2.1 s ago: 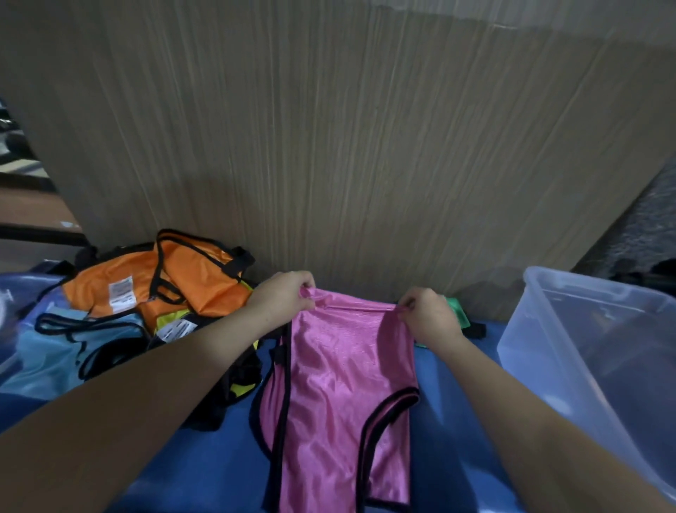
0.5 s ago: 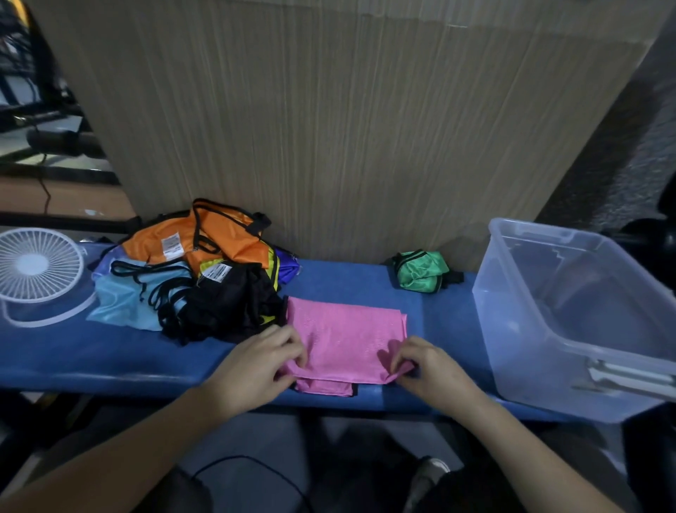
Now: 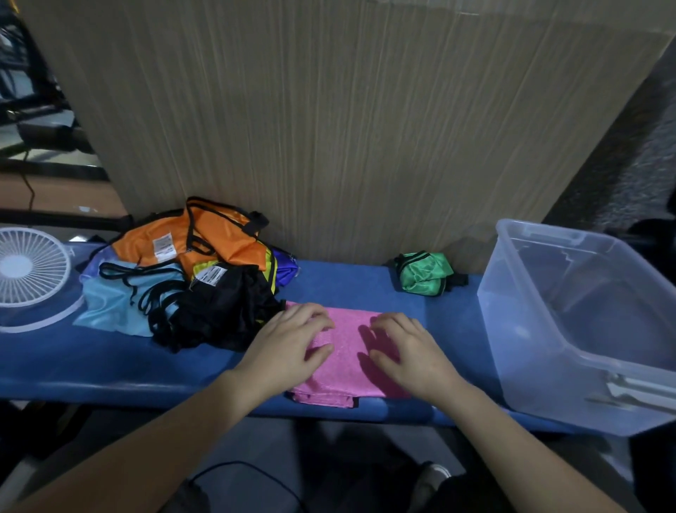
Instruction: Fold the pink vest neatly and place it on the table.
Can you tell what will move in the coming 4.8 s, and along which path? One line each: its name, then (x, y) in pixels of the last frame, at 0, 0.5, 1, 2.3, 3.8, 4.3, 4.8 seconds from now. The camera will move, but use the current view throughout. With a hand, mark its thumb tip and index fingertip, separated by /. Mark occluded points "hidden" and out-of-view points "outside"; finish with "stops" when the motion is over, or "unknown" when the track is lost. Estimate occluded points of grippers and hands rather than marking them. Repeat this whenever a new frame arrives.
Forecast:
pink vest: (349, 354) (346, 356) (343, 358) (348, 333) (345, 348) (343, 349) (353, 347)
left hand: (332, 346)/(332, 326) (332, 347)/(331, 310) (312, 329)/(314, 300) (297, 312)/(308, 301) (328, 353)/(329, 314) (330, 360)/(326, 322) (342, 363)/(333, 334)
right hand: (372, 353)/(372, 330) (358, 361)/(359, 329) (375, 338)/(375, 302) (398, 326)/(392, 315) (360, 352)/(362, 314) (359, 354)/(363, 320) (387, 340)/(401, 358)

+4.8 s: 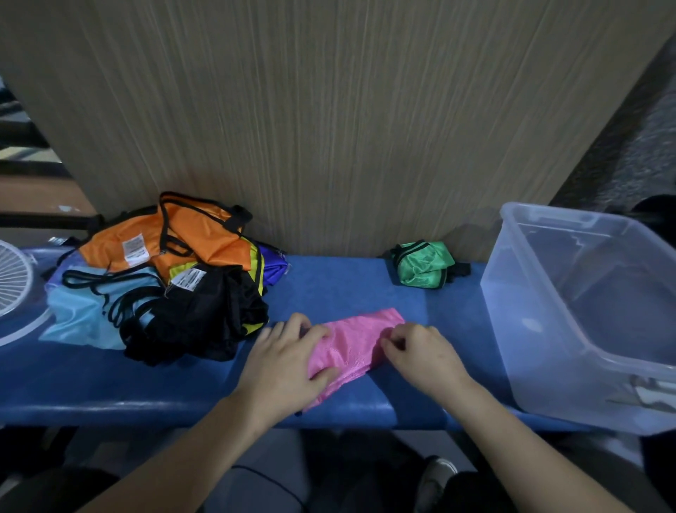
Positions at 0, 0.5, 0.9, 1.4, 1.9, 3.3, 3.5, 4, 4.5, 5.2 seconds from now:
pink vest: (349, 351) (340, 362) (345, 361) (346, 345) (344, 336) (343, 366) (340, 369) (343, 360) (345, 361) (339, 318)
left hand: (337, 371)/(327, 337) (336, 325)/(323, 311) (350, 332)/(346, 319) (341, 320)/(339, 296) (328, 326)/(331, 294) (344, 382)/(336, 357) (338, 402)/(338, 360) (341, 388)/(339, 346) (344, 383)/(345, 340) (331, 349)/(332, 321)
right hand: (385, 341)/(402, 360) (362, 319)/(378, 309) (358, 329)/(370, 293) (359, 331)/(362, 320) (364, 331)/(359, 306) (350, 384)/(341, 323) (350, 386)/(334, 337) (358, 373)/(342, 329) (361, 368)/(349, 339) (352, 358)/(343, 310)

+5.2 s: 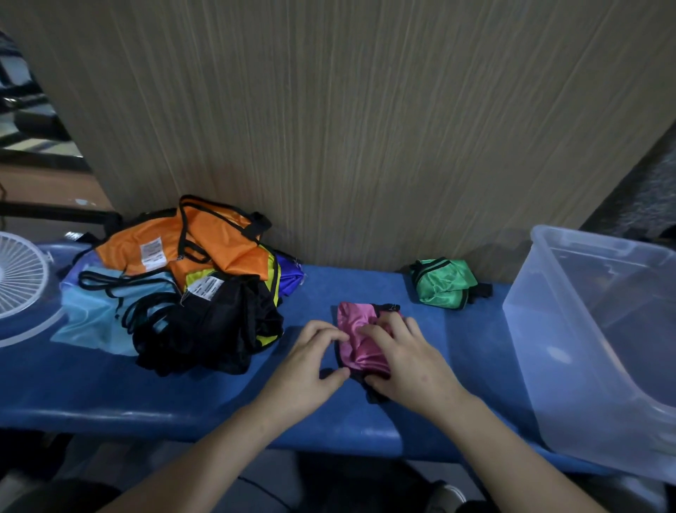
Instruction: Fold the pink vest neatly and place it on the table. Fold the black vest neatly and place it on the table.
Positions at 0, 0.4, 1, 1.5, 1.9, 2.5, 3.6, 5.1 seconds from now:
pink vest: (359, 338) (368, 291) (378, 278) (387, 279) stops
black vest: (217, 324) (217, 324) (217, 324) (217, 324) (217, 324) (239, 321) (334, 365) (329, 375)
left hand: (347, 369)/(350, 340) (322, 361)/(326, 340) (321, 358)/(325, 338) (311, 355)/(315, 336) (302, 347)/(304, 328) (224, 324)/(209, 296) (297, 299)/(299, 295) (257, 321)/(270, 320)
right hand: (368, 380)/(361, 328) (382, 330)/(377, 291) (394, 309)/(395, 275) (368, 342)/(366, 312) (336, 348)/(331, 324) (255, 341)/(261, 308) (416, 299)/(419, 308) (330, 395)/(332, 354)

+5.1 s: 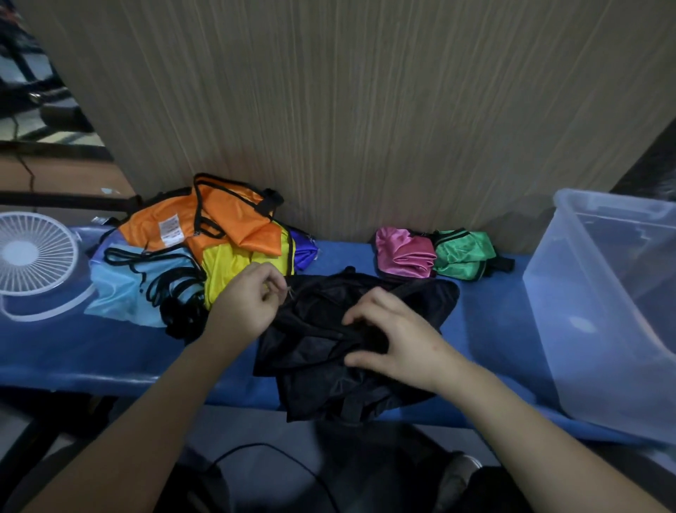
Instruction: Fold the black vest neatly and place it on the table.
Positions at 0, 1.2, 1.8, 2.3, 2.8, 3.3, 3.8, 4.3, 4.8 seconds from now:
black vest: (343, 344) (363, 339) (370, 339) (371, 342) (366, 345) (368, 345) (399, 349) hidden hidden
left hand: (272, 292)/(284, 291) (306, 287)/(311, 287) (335, 310)/(333, 284) (309, 320)/(350, 317) (318, 312)/(335, 306) (329, 280)/(309, 290) (352, 201)/(346, 210) unknown
right hand: (344, 360)/(345, 322) (406, 299)/(398, 289) (409, 286)/(401, 283) (388, 315)/(381, 298) (362, 323)/(357, 315) (402, 292)/(419, 299) (462, 221)/(470, 221) unknown

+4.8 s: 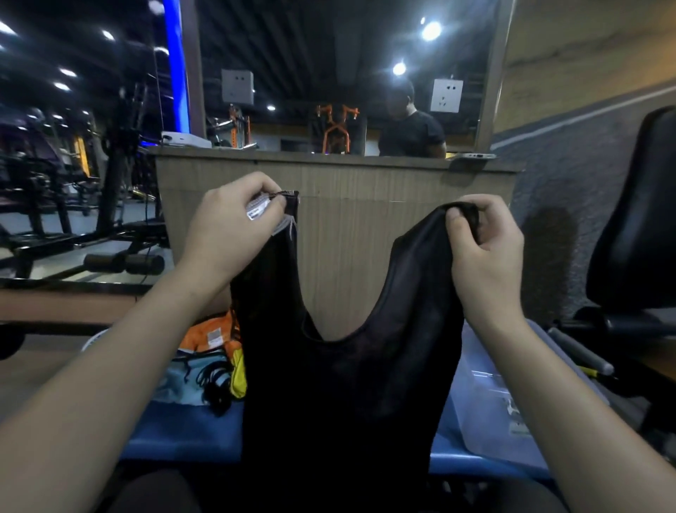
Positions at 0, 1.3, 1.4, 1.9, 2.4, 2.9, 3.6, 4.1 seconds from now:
black vest: (349, 402) (331, 424) (331, 434) (325, 449) (321, 449) (321, 468) (321, 467) (315, 470)
left hand: (280, 197)/(281, 202) (262, 318)/(272, 327) (262, 326)/(274, 336) (264, 347)/(265, 347) (260, 365)/(270, 365) (246, 375)/(249, 366) (281, 371)/(263, 377) (285, 385)/(270, 381)
right hand: (455, 209)/(452, 210) (418, 325)/(392, 333) (410, 335)/(384, 341) (415, 352)/(387, 351) (384, 362)/(372, 362) (396, 373)/(376, 366) (379, 376)/(382, 376) (363, 386)/(377, 388)

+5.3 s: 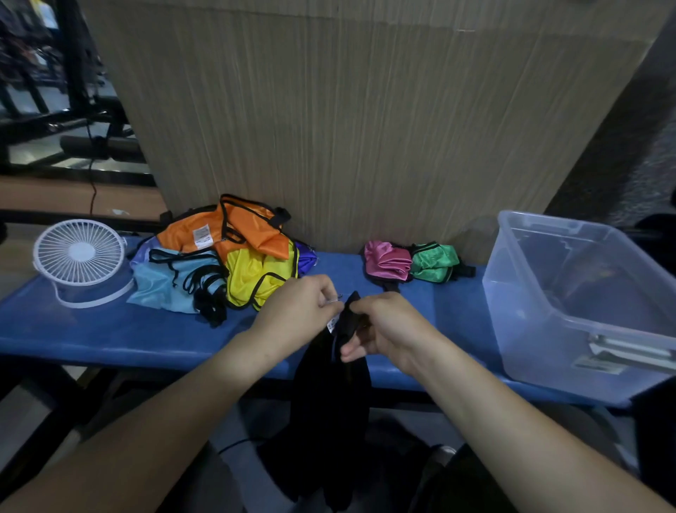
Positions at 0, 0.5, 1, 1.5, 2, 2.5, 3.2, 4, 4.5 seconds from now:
black vest: (330, 413) (330, 412) (329, 407) (321, 385) (333, 383) (332, 369) (296, 361) (316, 363) (347, 350)
left hand: (341, 303)/(333, 306) (346, 302)/(348, 304) (343, 311)/(346, 304) (325, 293)/(335, 290) (341, 282)/(334, 268) (328, 239)/(328, 245) (315, 217)/(319, 221) (288, 210)/(291, 216) (287, 178)/(289, 183)
right hand: (352, 312)/(344, 323) (353, 307)/(334, 319) (348, 302)/(316, 313) (335, 304)/(336, 305) (334, 267)/(355, 262) (339, 305)/(358, 287) (332, 351)/(336, 324) (359, 333)/(376, 322) (392, 288)/(397, 287)

